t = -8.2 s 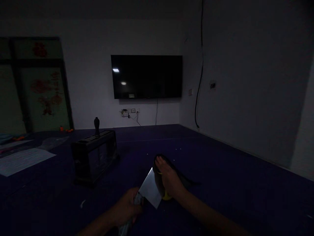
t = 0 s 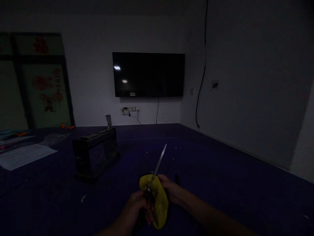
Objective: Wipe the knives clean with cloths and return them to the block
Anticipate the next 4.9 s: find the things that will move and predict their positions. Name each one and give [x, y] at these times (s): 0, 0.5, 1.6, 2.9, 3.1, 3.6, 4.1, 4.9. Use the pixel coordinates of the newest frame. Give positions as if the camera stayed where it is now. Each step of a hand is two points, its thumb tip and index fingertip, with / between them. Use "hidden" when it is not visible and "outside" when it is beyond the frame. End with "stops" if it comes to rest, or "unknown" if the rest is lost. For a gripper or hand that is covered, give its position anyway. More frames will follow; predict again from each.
left hand: [148, 206]/[152, 205] [150, 208]/[152, 204] [155, 197]/[154, 204] [155, 198]/[152, 204] [155, 199]/[152, 204] [157, 200]/[154, 206] [157, 201]/[154, 205] [156, 198]/[154, 205]

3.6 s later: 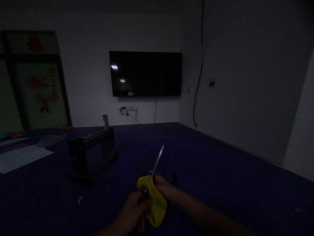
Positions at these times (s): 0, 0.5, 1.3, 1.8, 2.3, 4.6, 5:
yellow and gray cloth: [155, 197] [156, 197] [156, 189] [157, 190] [157, 192] [158, 187] [156, 186]
right hand: [145, 187]/[140, 187] [145, 187]/[140, 188] [152, 175]/[148, 173] [151, 174]/[148, 174] [149, 180]/[145, 177] [154, 174]/[151, 172] [152, 170]/[149, 172]

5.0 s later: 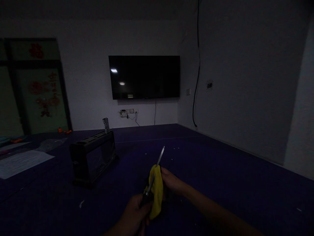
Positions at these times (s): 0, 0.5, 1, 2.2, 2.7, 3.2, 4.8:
yellow and gray cloth: [156, 189] [156, 166] [148, 185] [151, 184] [150, 185] [149, 186] [156, 176]
right hand: [153, 172]/[150, 175] [159, 170]/[153, 162] [148, 193]/[143, 188] [149, 180]/[145, 177] [148, 184]/[144, 183] [147, 184]/[142, 185] [158, 166]/[154, 168]

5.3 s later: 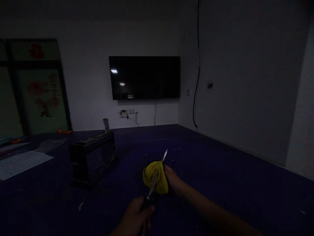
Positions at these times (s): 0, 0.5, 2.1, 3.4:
right hand: [159, 165]/[152, 167] [159, 166]/[152, 167] [163, 160]/[160, 162] [163, 161]/[158, 164]

